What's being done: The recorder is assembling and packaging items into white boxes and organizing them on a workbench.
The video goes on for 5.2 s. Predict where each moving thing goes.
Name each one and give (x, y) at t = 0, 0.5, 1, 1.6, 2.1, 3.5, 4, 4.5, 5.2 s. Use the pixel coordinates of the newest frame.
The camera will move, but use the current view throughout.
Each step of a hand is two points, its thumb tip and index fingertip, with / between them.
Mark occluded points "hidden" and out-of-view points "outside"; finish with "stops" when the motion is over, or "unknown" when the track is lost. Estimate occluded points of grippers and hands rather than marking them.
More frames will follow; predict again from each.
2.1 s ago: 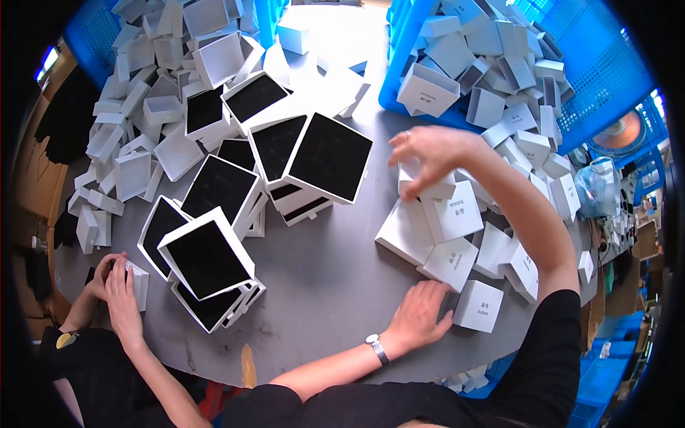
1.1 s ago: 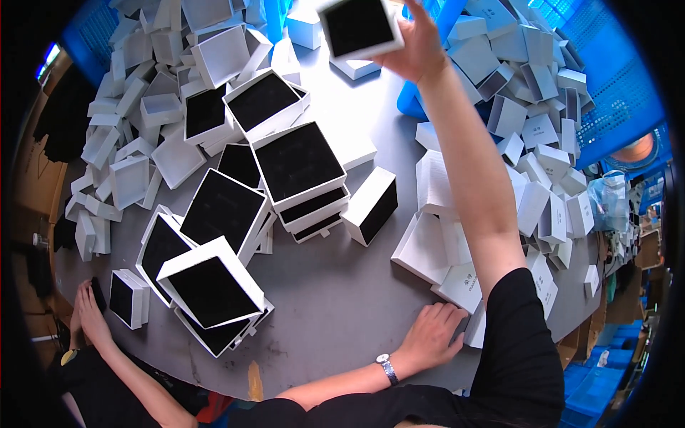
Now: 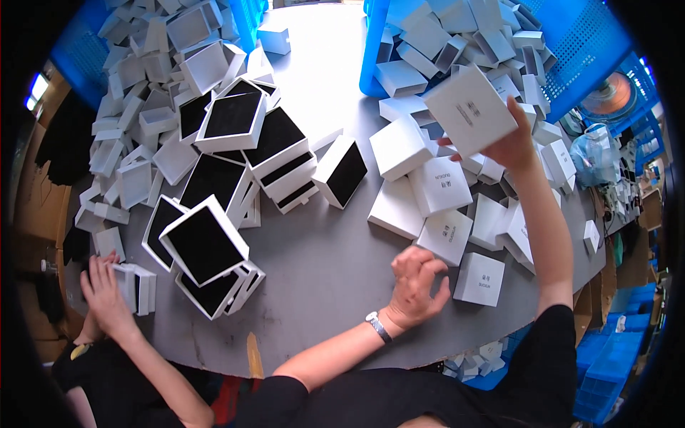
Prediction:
white tray with black insert: (203, 242) (203, 242) (217, 245) (385, 323) (393, 333) hidden hidden hidden hidden
white tray with black insert: (211, 291) (211, 291) (211, 291) (211, 291) (211, 291) (215, 264) (230, 282) (389, 346) hidden
white printed box sleeve: (471, 109) (476, 171) (507, 197) stops
white printed box sleeve: (479, 279) (479, 279) (415, 308) (436, 304) (429, 321) (533, 335) hidden hidden hidden
white printed box sleeve: hidden hidden (518, 266) (518, 266) (518, 266) (500, 259) (439, 324) (431, 344) (414, 349)
left hand: (443, 279)/(441, 260) (392, 268)/(393, 236) (234, 241)/(196, 203) (381, 306)/(375, 273) (372, 346)/(394, 301) (233, 289)/(222, 285) (265, 308)/(241, 309) (377, 363)/(378, 358) (416, 358)/(403, 291)
right hand: (499, 98)/(449, 95) (458, 190)/(466, 149) (428, 327)/(416, 293) (432, 326)/(432, 296) (428, 336)/(423, 313) (492, 275)/(505, 256) (435, 335)/(433, 308) (426, 350)/(421, 330) (403, 353)/(393, 324)

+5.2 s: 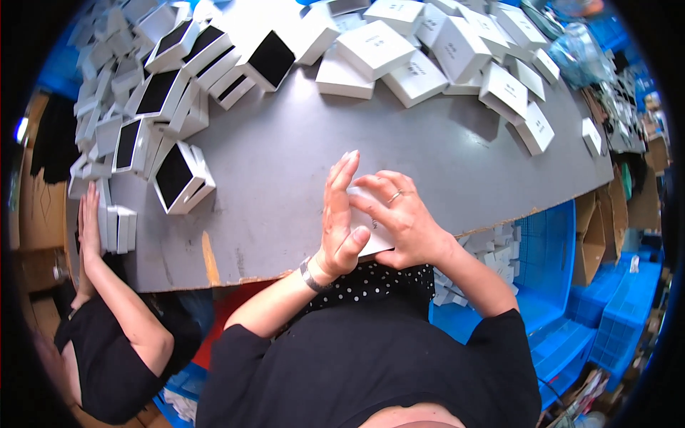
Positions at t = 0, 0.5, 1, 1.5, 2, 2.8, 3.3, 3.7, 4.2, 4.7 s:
white tray with black insert: (177, 174) (177, 174) (208, 182) (298, 206) (343, 227) (348, 223) (352, 235) hidden hidden hidden
white tray with black insert: (200, 184) (200, 184) (200, 184) (200, 184) (200, 184) (200, 184) (200, 184) (200, 184) (270, 177) (325, 188)
white printed box sleeve: (369, 221) (362, 220) (549, 239) hidden hidden hidden hidden hidden hidden hidden
white printed box sleeve: (415, 78) (415, 78) (418, 91) (397, 212) (389, 222) (388, 220) (376, 228) (380, 238) hidden hidden
white printed box sleeve: (534, 128) (534, 128) (534, 128) (534, 128) (534, 128) (534, 128) (534, 128) (534, 128) (534, 138) (462, 172)
left hand: (370, 230)/(351, 154) (333, 195)/(313, 152) (238, 200)/(217, 178) (310, 232)/(305, 200) (333, 252)/(341, 219) (351, 254)/(348, 169) (333, 226)/(305, 152) (333, 209)/(316, 154) (287, 208)/(266, 171) (297, 213)/(320, 182)
right hand: (375, 247)/(348, 199) (382, 249)/(349, 205) (426, 113)/(427, 77) (411, 236)/(403, 211) (397, 246)/(389, 226) (390, 246)/(378, 222) (372, 258)/(370, 225) (383, 263)/(376, 206) (519, 152)/(544, 129) (460, 205)/(476, 147)

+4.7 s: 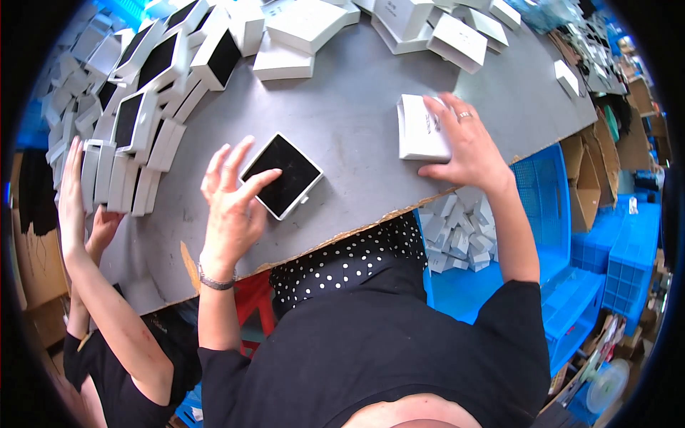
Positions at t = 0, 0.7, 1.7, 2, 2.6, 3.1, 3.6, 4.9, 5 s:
white tray with black insert: hidden (150, 98) (150, 98) (149, 93) (275, 184) (302, 185) (309, 193) hidden hidden
white tray with black insert: hidden hidden hidden hidden (155, 110) (155, 110) (155, 110) (268, 194) (274, 192)
white printed box sleeve: (424, 128) (356, 175) (341, 190) (435, 172) hidden hidden hidden hidden hidden
white printed box sleeve: (305, 25) (305, 25) (305, 25) (305, 25) (353, 170) (364, 178) (361, 180) (476, 149) (476, 149)
white printed box sleeve: (283, 60) (283, 60) (283, 60) (283, 60) (283, 60) (283, 60) (283, 60) (347, 138) (349, 137)
left hand: (260, 206)/(274, 170) (315, 210)/(292, 171) (346, 199)/(305, 124) (174, 118)/(152, 88) (280, 230)/(268, 195) (316, 216)/(296, 188) (319, 230)/(302, 190) (258, 229)/(258, 223) (282, 239)/(263, 221)
right hand: (429, 164)/(433, 99) (372, 203)/(355, 149) (361, 220)/(322, 180) (369, 126)/(371, 68) (387, 195)/(351, 145) (381, 207)/(354, 160) (376, 211)/(348, 162) (383, 125)/(394, 106) (377, 150)/(385, 106)

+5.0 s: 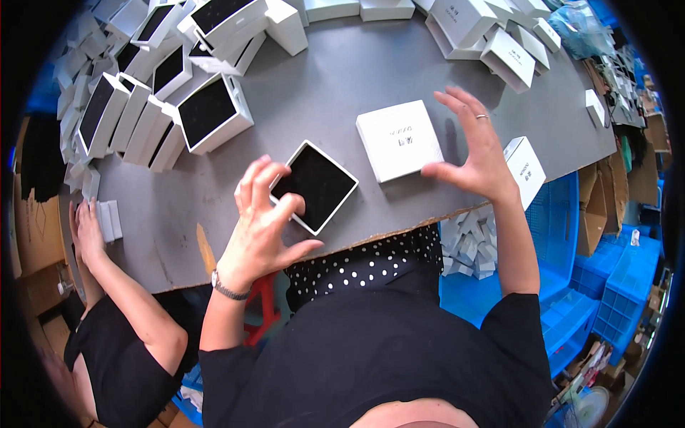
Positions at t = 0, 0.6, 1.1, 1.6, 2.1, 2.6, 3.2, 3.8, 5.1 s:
white tray with black insert: (314, 186) (305, 170) (338, 205) hidden hidden hidden hidden hidden hidden
white tray with black insert: (210, 110) (210, 110) (210, 110) (210, 110) (223, 104) (323, 170) (369, 206) hidden hidden
white tray with black insert: hidden hidden hidden hidden hidden (299, 100) (299, 100) (299, 100) (324, 142)
white printed box sleeve: (463, 18) (463, 18) (463, 18) (463, 18) (463, 18) (463, 18) (463, 18) (463, 18) (413, 134)
white printed box sleeve: (399, 140) (391, 188) (392, 196) (361, 203) hidden hidden hidden hidden hidden
white printed box sleeve: (508, 60) (508, 60) (508, 60) (508, 60) (507, 59) (441, 147) (423, 197) (402, 202) (482, 208)
left hand: (312, 235)/(296, 215) (308, 208)/(289, 185) (329, 241)/(331, 207) (358, 228)/(324, 137) (243, 125)/(227, 102) (310, 215)/(305, 206) (356, 236)/(346, 216) (391, 226)/(354, 134) (339, 181)/(323, 127)
right hand: (422, 156)/(433, 113) (398, 211)/(383, 189) (396, 220)/(387, 200) (366, 232)/(349, 211) (505, 91)/(512, 55) (453, 185)/(441, 126) (429, 217)/(427, 185) (397, 224)/(392, 187) (410, 174)/(391, 100)

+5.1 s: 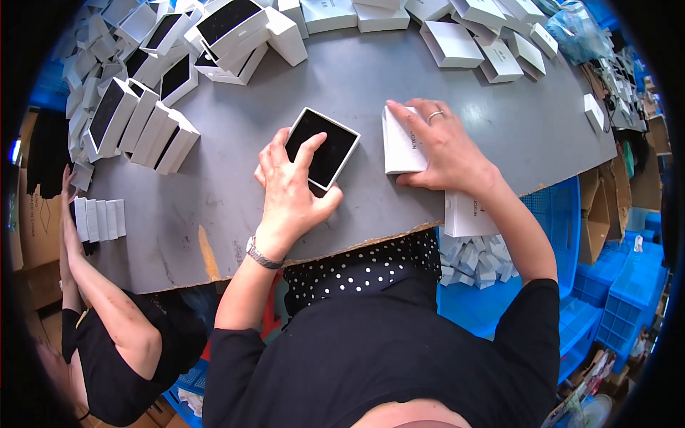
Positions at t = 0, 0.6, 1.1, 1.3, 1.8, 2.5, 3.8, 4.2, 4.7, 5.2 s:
white tray with black insert: (320, 148) (346, 165) hidden hidden hidden hidden hidden hidden hidden hidden
white tray with black insert: (231, 25) (231, 25) (231, 25) (231, 25) (228, 21) (344, 168) hidden hidden hidden hidden
white tray with black insert: hidden hidden hidden hidden hidden hidden (138, 83) (137, 67) (332, 159) (357, 213)
white printed box sleeve: (406, 139) (383, 148) (362, 160) (386, 156) hidden hidden hidden hidden hidden hidden
white printed box sleeve: (451, 45) (451, 45) (451, 45) (451, 45) (431, 51) (428, 167) (431, 184) hidden hidden hidden
white printed box sleeve: (499, 61) (499, 61) (499, 61) (499, 61) (499, 61) (499, 61) (499, 61) (477, 52) (435, 150) (397, 208)
left hand: (334, 185)/(319, 133) (336, 203)/(337, 141) (367, 161)/(326, 106) (356, 136)/(322, 77) (254, 41)/(222, 32) (330, 202)/(335, 156) (299, 144)/(271, 93) (154, 87)/(127, 71) (352, 206)/(334, 165) (343, 245)/(349, 166)
right hand: (404, 179)/(384, 106) (393, 182)/(359, 117) (363, 191)/(337, 124) (386, 196)/(369, 135) (414, 107)/(419, 55) (435, 174)/(440, 129) (440, 214)/(433, 166) (464, 72)/(490, 54) (436, 177)/(453, 144) (416, 231)/(414, 204)

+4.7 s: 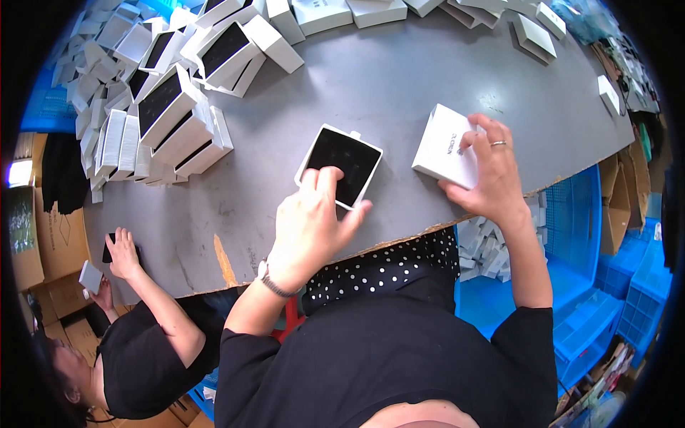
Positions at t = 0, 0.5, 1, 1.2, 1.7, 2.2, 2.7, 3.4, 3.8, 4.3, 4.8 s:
white tray with black insert: (339, 167) (368, 220) (371, 207) hidden hidden hidden hidden hidden hidden hidden hidden
white tray with black insert: (227, 51) (227, 51) (227, 51) (227, 51) (227, 51) (322, 131) (351, 170) (386, 205) (376, 182) (370, 177) hidden
white printed box sleeve: (449, 148) (412, 211) (402, 207) (390, 204) (535, 126) stops
white printed box sleeve: outside outside outside outside outside outside (419, 72) (442, 182) (434, 185) (418, 177) (434, 138)
left hand: (365, 211)/(343, 170) (358, 249)/(359, 171) (383, 248)/(360, 142) (404, 227)/(374, 133) (211, 105)/(185, 73) (325, 167)/(291, 108) (352, 225)/(319, 172) (375, 226)/(385, 157) (374, 216)/(370, 146) (392, 210)/(355, 122) (355, 135)/(340, 77)
right hand: (451, 177)/(466, 142) (432, 233)/(428, 207) (416, 236)/(402, 207) (396, 235)/(380, 207) (332, 89)/(348, 30) (325, 86)/(315, 58) (411, 106)/(428, 56) (454, 214)/(427, 152) (443, 219)/(416, 158) (428, 208)/(397, 150) (448, 171)/(437, 115)

